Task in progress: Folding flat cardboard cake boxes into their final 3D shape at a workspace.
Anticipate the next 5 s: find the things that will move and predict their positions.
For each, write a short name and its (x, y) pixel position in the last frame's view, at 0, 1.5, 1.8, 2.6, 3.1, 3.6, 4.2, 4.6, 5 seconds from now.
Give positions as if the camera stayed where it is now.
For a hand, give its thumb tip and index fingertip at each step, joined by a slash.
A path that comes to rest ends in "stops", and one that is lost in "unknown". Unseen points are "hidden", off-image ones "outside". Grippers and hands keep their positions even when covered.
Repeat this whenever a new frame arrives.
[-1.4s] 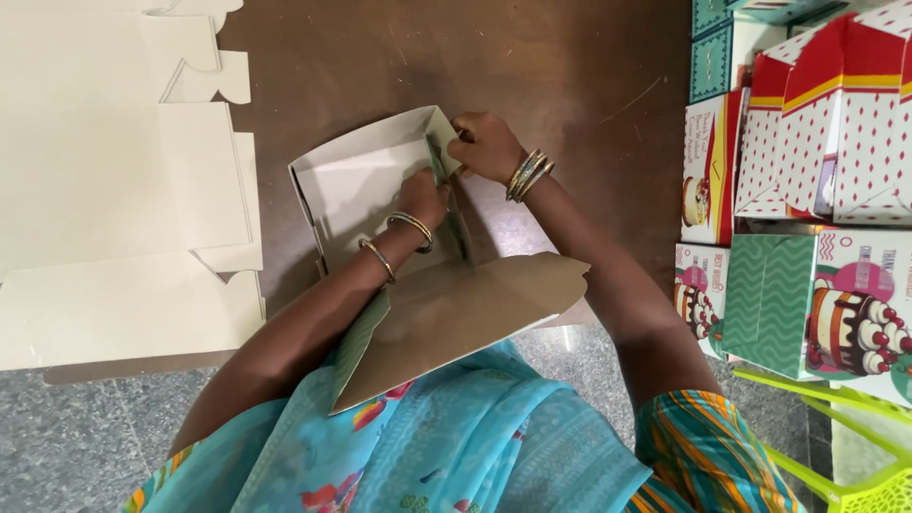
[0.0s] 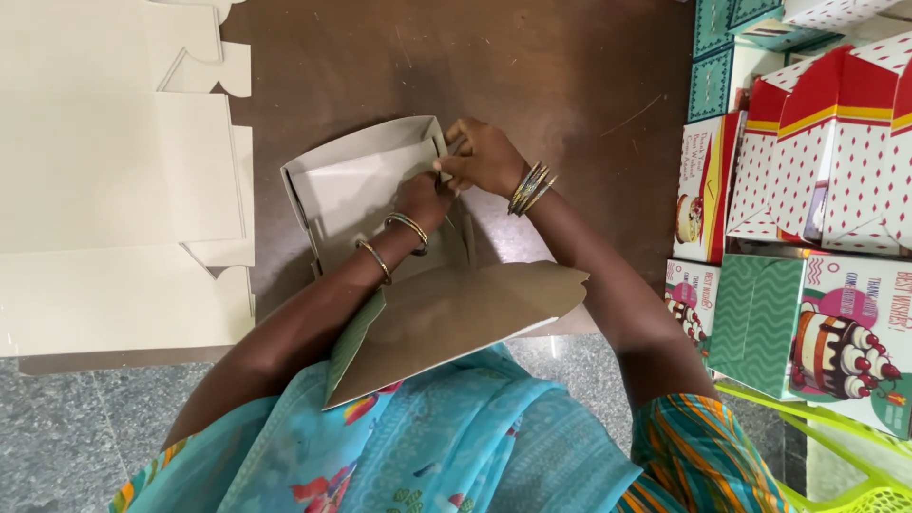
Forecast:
green and white printed cake box: (416, 256) (417, 247) (397, 258) (395, 222) (372, 172) (435, 57) (431, 80) (434, 95) (420, 88)
left hand: (458, 188)/(440, 190) (442, 186)/(428, 151) (401, 179)/(411, 167) (265, 288)/(297, 234) (238, 158)/(273, 146) (248, 173)/(288, 169) (337, 107)/(339, 102) (290, 118)/(296, 120) (304, 96)/(225, 27)
right hand: (440, 164)/(447, 148) (499, 150)/(495, 142) (484, 212)/(471, 205) (512, 242)/(490, 215) (459, 204)/(466, 194) (565, 154)/(572, 142) (469, 187)/(498, 147) (450, 200)/(489, 158) (481, 174)/(495, 136)

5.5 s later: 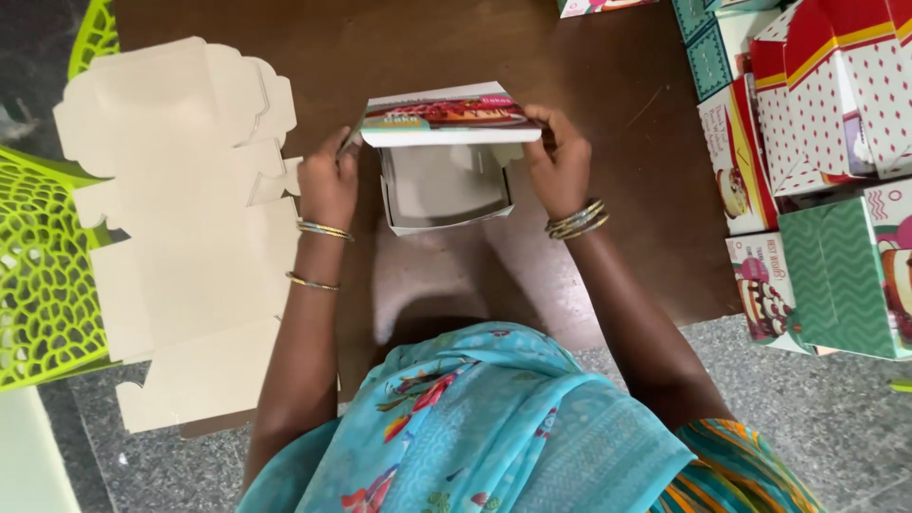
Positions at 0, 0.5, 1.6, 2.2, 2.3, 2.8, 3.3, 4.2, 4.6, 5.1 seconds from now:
green and white printed cake box: (446, 150) (442, 151) (437, 160) (409, 198) (414, 201) (428, 215) (443, 233) (411, 236) (388, 242) (379, 243)
left hand: (352, 143)/(345, 129) (356, 175)/(344, 154) (491, 204)/(500, 151) (484, 245)/(491, 221) (480, 257)/(488, 233) (435, 302)/(444, 280) (435, 311)/(438, 287) (459, 281)/(453, 255) (462, 308)/(452, 282) (440, 318)/(432, 297)
right hand: (529, 130)/(529, 108) (513, 163)/(518, 148) (542, 146)/(549, 148) (489, 252)/(499, 222) (492, 256)/(504, 205) (485, 283)/(483, 226) (482, 290)/(471, 233) (486, 297)/(459, 239) (479, 276)/(461, 248) (458, 274)/(448, 242)

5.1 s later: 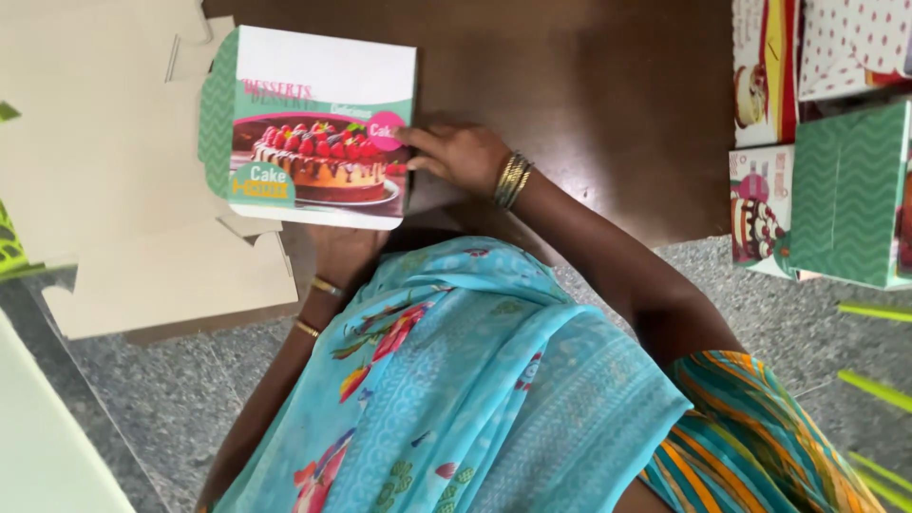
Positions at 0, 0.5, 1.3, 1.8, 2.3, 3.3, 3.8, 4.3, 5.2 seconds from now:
green and white printed cake box: (316, 128) (395, 156) (419, 157) (417, 166) (421, 169) (410, 176) (418, 149) (393, 123) (432, 141)
left hand: (393, 219)/(384, 196) (309, 160)/(312, 157) (336, 179)/(322, 162) (419, 245)/(364, 189) (408, 240)/(324, 162) (308, 197)/(332, 184) (307, 153)/(339, 152) (314, 125)/(300, 109) (446, 130)/(356, 57)
right hand: (409, 169)/(397, 130) (388, 98)/(377, 65) (418, 98)/(412, 75) (443, 121)/(430, 100) (451, 125)/(434, 111) (395, 252)/(354, 116) (416, 243)/(345, 164) (496, 173)/(459, 123) (448, 192)/(460, 117)

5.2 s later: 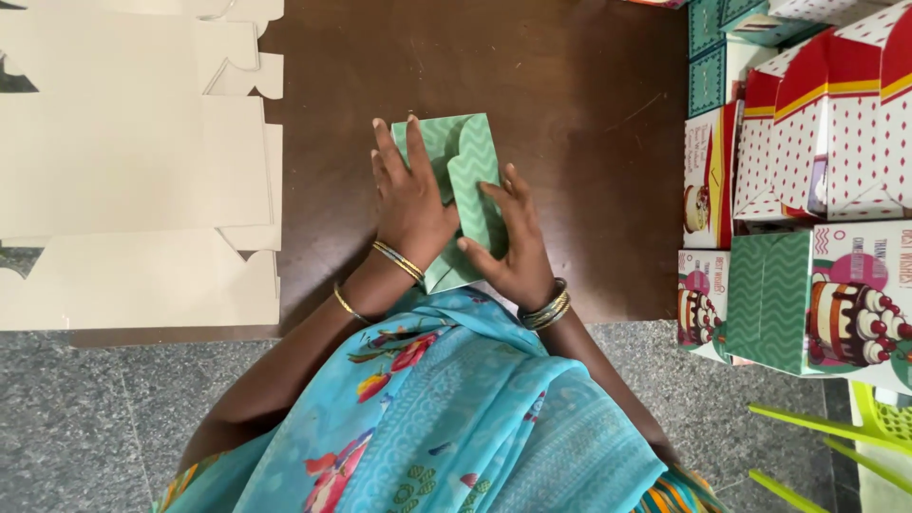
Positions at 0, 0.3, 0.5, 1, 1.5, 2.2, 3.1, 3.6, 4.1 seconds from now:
green and white printed cake box: (453, 200) (454, 201) (456, 201) (458, 202) (457, 202) (447, 198) (460, 175) (407, 182) (417, 180)
left hand: (462, 193)/(406, 118) (463, 190)/(405, 127) (457, 195)/(407, 130) (452, 195)/(411, 136) (451, 194)/(417, 145) (454, 196)/(415, 141) (415, 156)/(383, 116) (363, 199)/(332, 148) (362, 218)/(346, 172)
right hand: (460, 245)/(484, 185) (460, 246)/(473, 193) (470, 249)/(480, 196) (476, 257)/(482, 201) (473, 258)/(481, 201) (467, 244)/(480, 187) (489, 206)/(502, 151) (505, 203)/(529, 149) (484, 242)/(491, 188)

